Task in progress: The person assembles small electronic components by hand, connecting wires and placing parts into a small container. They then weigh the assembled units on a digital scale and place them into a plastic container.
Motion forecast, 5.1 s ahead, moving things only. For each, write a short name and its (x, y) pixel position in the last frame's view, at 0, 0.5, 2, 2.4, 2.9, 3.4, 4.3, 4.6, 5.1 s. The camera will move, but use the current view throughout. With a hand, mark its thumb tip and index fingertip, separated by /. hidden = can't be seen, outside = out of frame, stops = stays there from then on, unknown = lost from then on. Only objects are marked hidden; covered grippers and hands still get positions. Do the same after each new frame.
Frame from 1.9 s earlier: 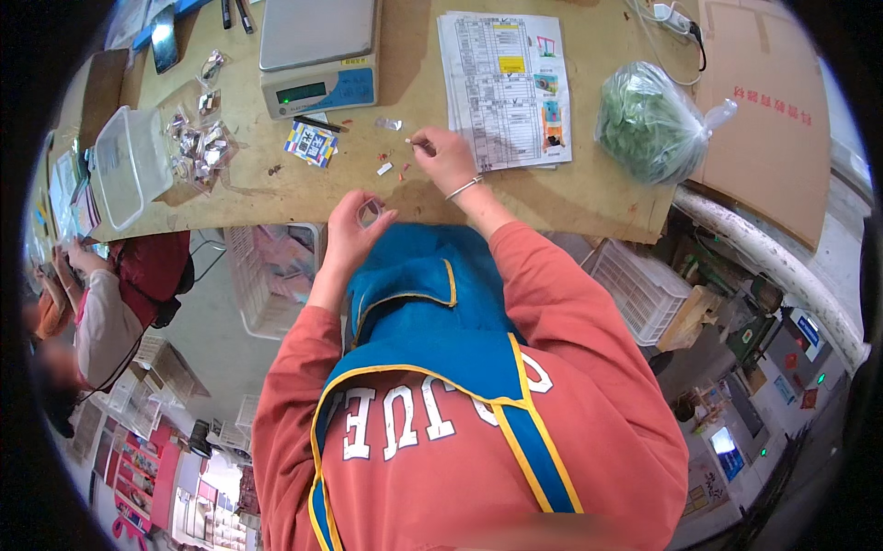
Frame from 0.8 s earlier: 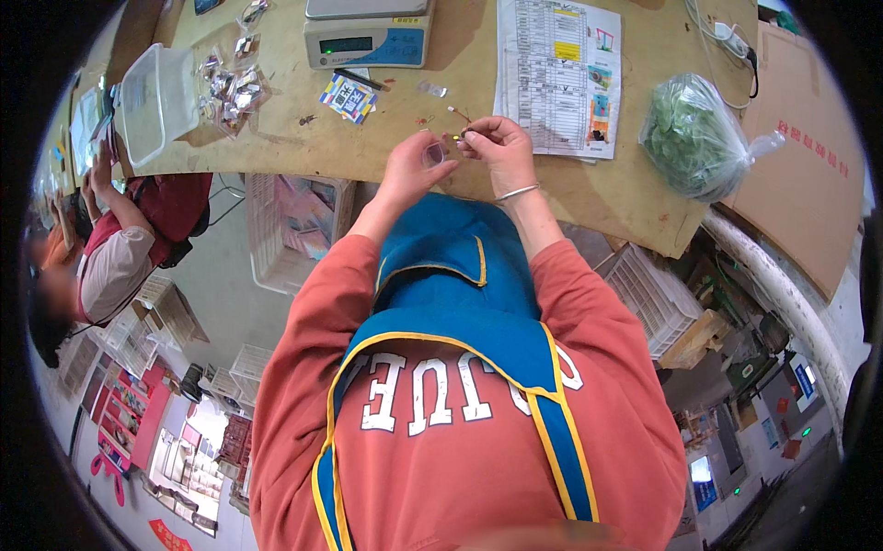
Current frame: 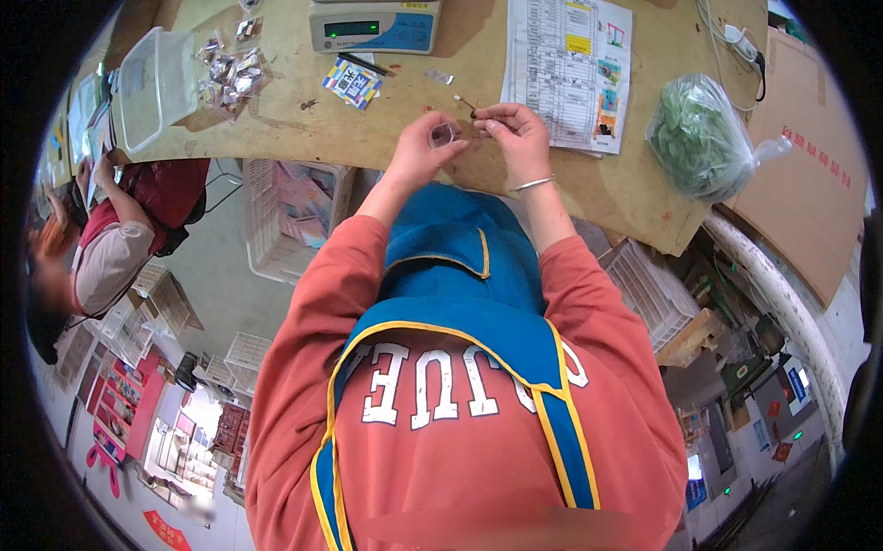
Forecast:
small clear zip bag: (441, 135) (386, 167) (400, 166) (403, 161) (419, 156) (409, 162) (379, 167) stops
left hand: (466, 143)/(457, 134) (414, 170)/(403, 163) (429, 171)/(416, 161) (431, 166)/(419, 159) (446, 163)/(434, 153) (435, 167)/(422, 160) (407, 166)/(395, 163) stops
right hand: (489, 121)/(488, 110) (482, 192)/(486, 184) (468, 105)/(482, 104) (474, 99)/(477, 102) (493, 117)/(488, 113) (482, 121)/(491, 118) (453, 76)/(450, 72) (438, 81)/(424, 74) (439, 74)/(432, 69)

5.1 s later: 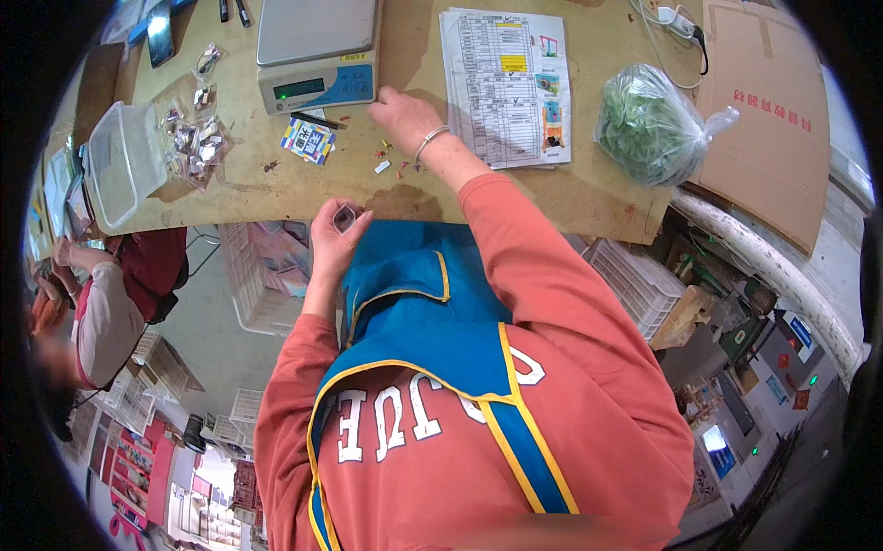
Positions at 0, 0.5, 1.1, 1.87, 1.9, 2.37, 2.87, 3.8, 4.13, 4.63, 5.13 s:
small clear zip bag: (344, 218) (365, 205) (402, 201) (414, 205) (414, 204) (424, 197) (422, 214) (377, 220) (375, 222) (374, 221) (378, 193)
wire with white connector: (420, 137) (420, 137) (420, 137) (420, 137) (420, 137) (420, 137) (420, 137) (420, 136) (411, 132) (424, 141) (419, 192)
small silvery packet: (392, 137) (396, 152) (419, 188) (425, 203) (425, 202) (435, 196) hidden hidden hidden hidden hidden
left hand: (370, 214)/(357, 212) (395, 205)/(380, 196) (430, 211)/(419, 187) (432, 214)/(427, 192) (433, 214)/(428, 192) (442, 213)/(439, 189) (442, 223)/(438, 201) (407, 225)/(393, 211) (405, 227)/(391, 214) (404, 223)/(391, 212) (412, 192)/(399, 180)
right hand: (388, 117)/(381, 114) (409, 154)/(411, 148) (434, 199)/(436, 191) (438, 209)/(431, 199) (440, 208)/(430, 198) (446, 202)/(446, 192) (446, 219)/(438, 209) (433, 143)/(440, 136) (416, 133)/(422, 129) (420, 138)/(425, 135) (424, 189)/(419, 178)

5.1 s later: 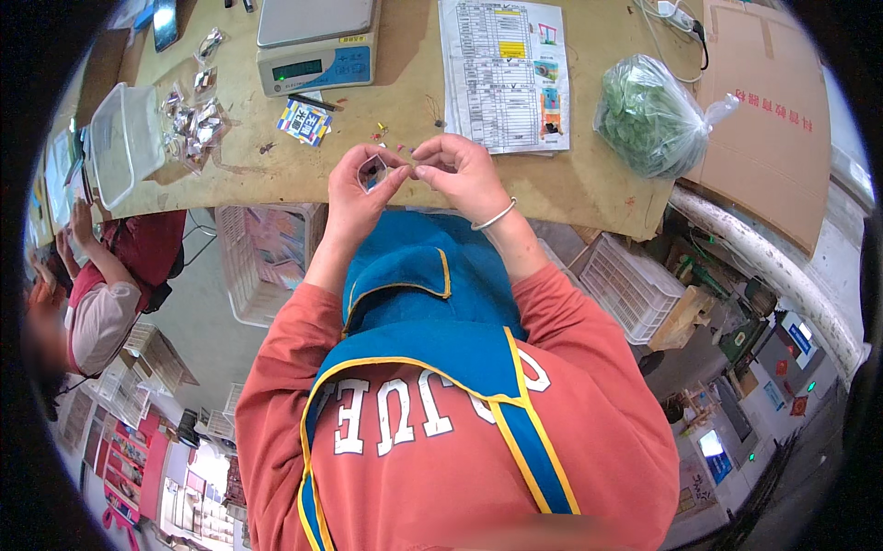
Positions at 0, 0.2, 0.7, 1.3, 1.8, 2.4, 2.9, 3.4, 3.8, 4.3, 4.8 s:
small clear zip bag: (371, 172) (365, 167) (391, 171) (404, 183) (408, 184) (417, 200) (424, 210) (426, 209) (419, 198) (379, 193) (387, 193)
wire with white connector: (413, 169) (418, 163) (427, 157) (411, 176) (413, 182) hidden hidden hidden hidden hidden hidden
black component with thin leads: (439, 123) (439, 123) (439, 123) (439, 123) (439, 123) (439, 123) (439, 123) (439, 123) (439, 123) (437, 125) (389, 177)
left hand: (406, 171)/(393, 160) (402, 164)/(388, 156) (418, 173)/(403, 151) (423, 181)/(411, 155) (425, 192)/(425, 168) (435, 206)/(435, 181) (434, 207)/(434, 187) (438, 211)/(436, 189) (438, 205)/(429, 185) (403, 195)/(389, 181) (406, 195)/(399, 175)
right hand: (419, 169)/(413, 158) (431, 170)/(427, 159) (457, 158)/(454, 148) (428, 186)/(420, 160) (439, 192)/(426, 187) (437, 198)/(441, 194) (436, 202)/(439, 204) (434, 223)/(438, 213) (455, 195)/(449, 179) (435, 132)/(444, 124) (405, 191)/(402, 179)

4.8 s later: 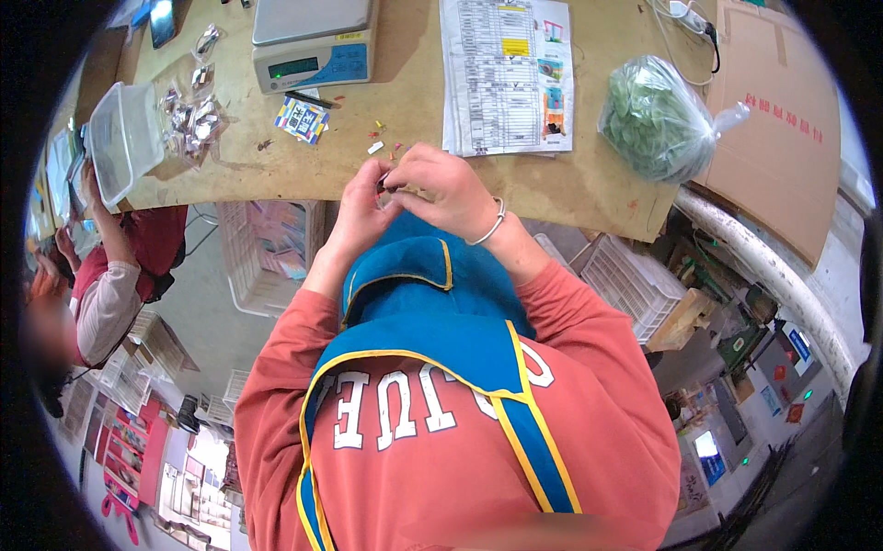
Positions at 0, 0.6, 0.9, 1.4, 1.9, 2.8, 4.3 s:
small clear zip bag: (384, 193) (404, 200) (401, 211) (400, 212) (377, 210) (379, 219) (353, 214)
small white rectangular part: (375, 147) (375, 147) (375, 147) (375, 147) (375, 147) (375, 147) (368, 166)
left hand: (403, 195)/(396, 175) (414, 208)/(413, 188) (418, 209)/(415, 188) (419, 207)/(413, 187) (401, 212)/(388, 199) (397, 224)/(385, 214) (374, 216)/(361, 205)
right hand: (400, 194)/(397, 182) (417, 223)/(424, 221) (410, 219)/(409, 204) (409, 220)/(401, 205) (457, 175)/(458, 169) (443, 160)/(447, 155) (379, 170)/(376, 169)

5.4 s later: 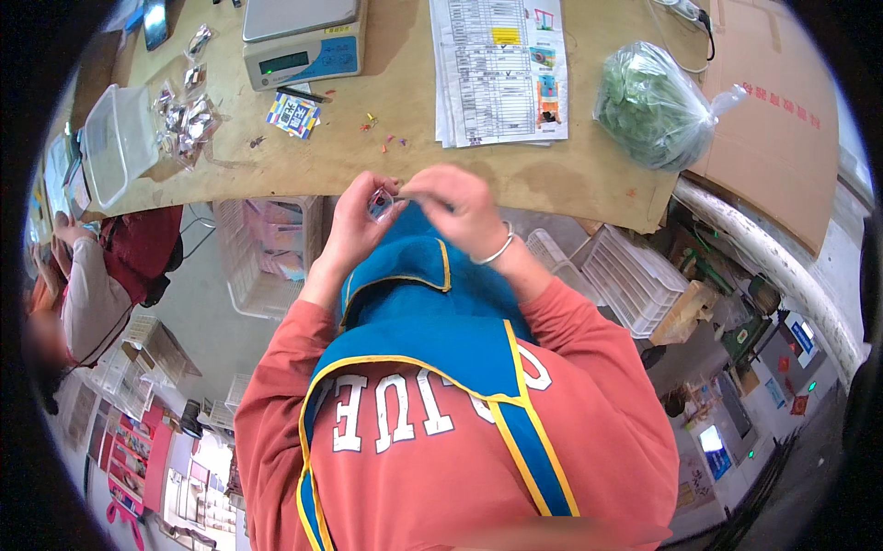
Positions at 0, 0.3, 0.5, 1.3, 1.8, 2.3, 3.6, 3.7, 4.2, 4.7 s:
small clear zip bag: (379, 204) (359, 208) (351, 213) (340, 213) (342, 211) (331, 214) (342, 205) (343, 205) (355, 201) (357, 198)
left hand: (400, 205)/(390, 190) (382, 207)/(370, 197) (375, 211)/(363, 201) (363, 210)/(351, 201) (363, 208)/(348, 198) (353, 210)/(340, 200) (365, 201)/(353, 191) (366, 200)/(354, 190) (378, 196)/(367, 187) (382, 194)/(369, 184)
right hand: (423, 200)/(413, 192) (451, 156)/(452, 150) (444, 154)/(447, 149) (433, 149)/(436, 145) (407, 138)/(410, 132) (380, 125)/(386, 120) (377, 129)/(377, 128) (376, 131)/(376, 129) (376, 129)/(379, 130) (392, 135)/(389, 128)

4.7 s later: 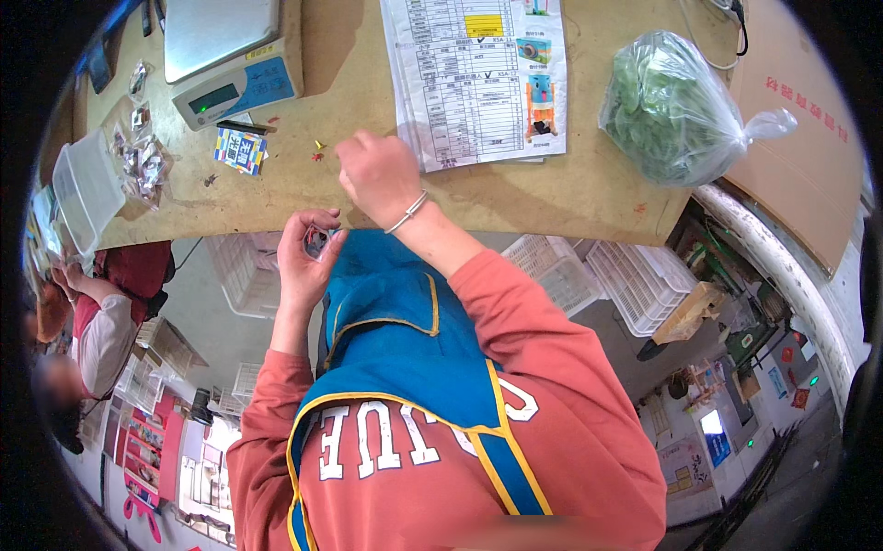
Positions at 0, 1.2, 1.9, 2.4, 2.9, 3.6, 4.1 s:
small clear zip bag: (316, 241) (322, 221) (321, 222) (309, 232) (300, 252) (280, 266) (283, 266)
left hand: (343, 233)/(328, 223) (351, 215)/(337, 203) (349, 215)/(335, 204) (338, 224)/(322, 214) (328, 241)/(313, 231) (304, 255)/(290, 248) (308, 255)/(293, 249)
right hand: (349, 162)/(345, 154) (436, 86)/(455, 44) (440, 83)/(455, 44) (442, 79)/(455, 42) (440, 87)/(434, 72) (373, 152)/(362, 134) (550, 38)/(540, 5)

